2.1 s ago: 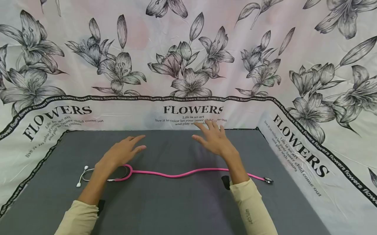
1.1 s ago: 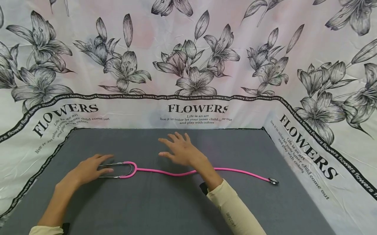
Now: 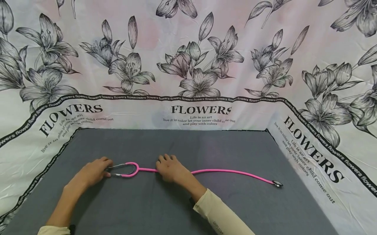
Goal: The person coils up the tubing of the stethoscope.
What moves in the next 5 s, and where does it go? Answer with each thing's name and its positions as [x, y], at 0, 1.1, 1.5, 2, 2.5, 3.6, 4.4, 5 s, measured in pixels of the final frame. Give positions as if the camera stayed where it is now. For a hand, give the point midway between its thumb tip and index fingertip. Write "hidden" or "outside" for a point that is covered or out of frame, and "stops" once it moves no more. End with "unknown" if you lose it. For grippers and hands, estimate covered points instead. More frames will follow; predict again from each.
pink stethoscope: [183, 173] [188, 126] [200, 101] [206, 104] [209, 105] [193, 120] [188, 130] [187, 130]
left hand: [117, 171] [142, 130] [160, 108] [170, 107] [166, 110] [171, 115] [187, 125] [185, 125]
right hand: [164, 167] [190, 126] [208, 102] [216, 104] [220, 108] [198, 122] [186, 124] [183, 124]

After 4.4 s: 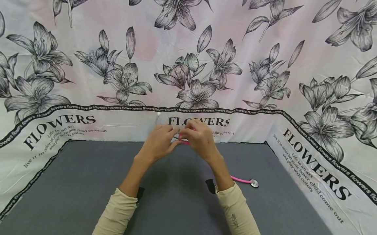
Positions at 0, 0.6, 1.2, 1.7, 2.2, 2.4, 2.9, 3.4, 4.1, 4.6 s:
pink stethoscope: [186, 141] [185, 142] [191, 138] [194, 138] [193, 136] [190, 136] [181, 129] [172, 128] [171, 131] [178, 134]
left hand: [184, 136] [183, 135] [181, 139] [184, 139] [183, 132] [182, 129] [175, 123] [170, 122] [170, 127] [178, 132]
right hand: [183, 134] [181, 135] [191, 130] [196, 129] [189, 132] [185, 134] [175, 142] [168, 151] [173, 142] [183, 131]

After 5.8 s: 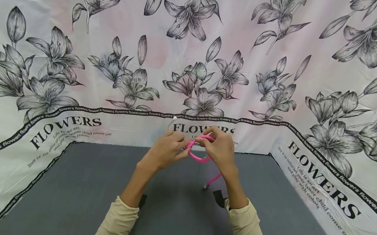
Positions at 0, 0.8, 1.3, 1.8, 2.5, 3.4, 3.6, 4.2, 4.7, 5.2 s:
pink stethoscope: [196, 148] [200, 150] [197, 143] [190, 134] [178, 127] [189, 138] [190, 139] [192, 143] [189, 148] [190, 150]
left hand: [192, 147] [196, 145] [192, 137] [185, 130] [173, 122] [190, 134] [191, 138] [194, 145] [190, 150] [190, 151]
right hand: [202, 137] [207, 138] [201, 139] [189, 139] [177, 147] [196, 136] [196, 136] [200, 133] [198, 138] [200, 138]

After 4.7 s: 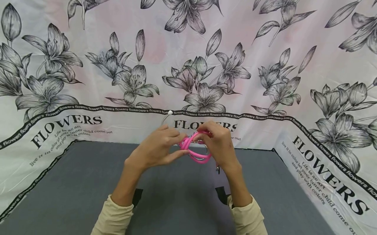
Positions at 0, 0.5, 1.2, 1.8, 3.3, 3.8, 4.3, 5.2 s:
pink stethoscope: [190, 146] [190, 148] [192, 138] [185, 127] [180, 134] [186, 142] [187, 149] [188, 140]
left hand: [190, 148] [191, 149] [189, 137] [182, 125] [181, 133] [189, 145] [189, 151] [189, 142]
right hand: [198, 135] [200, 135] [197, 135] [187, 138] [192, 136] [194, 134] [196, 137] [193, 135]

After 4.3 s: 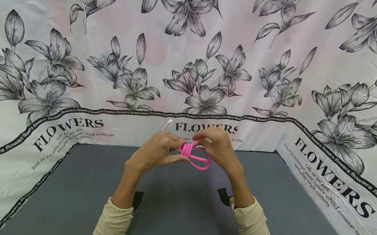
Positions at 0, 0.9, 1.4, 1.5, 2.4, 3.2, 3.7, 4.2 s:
pink stethoscope: [188, 151] [189, 142] [189, 132] [189, 132] [182, 128] [193, 136] stops
left hand: [190, 153] [190, 144] [188, 137] [188, 136] [182, 130] [193, 136] stops
right hand: [197, 139] [194, 137] [191, 137] [191, 136] [191, 149] [208, 127] [206, 128] [208, 125]

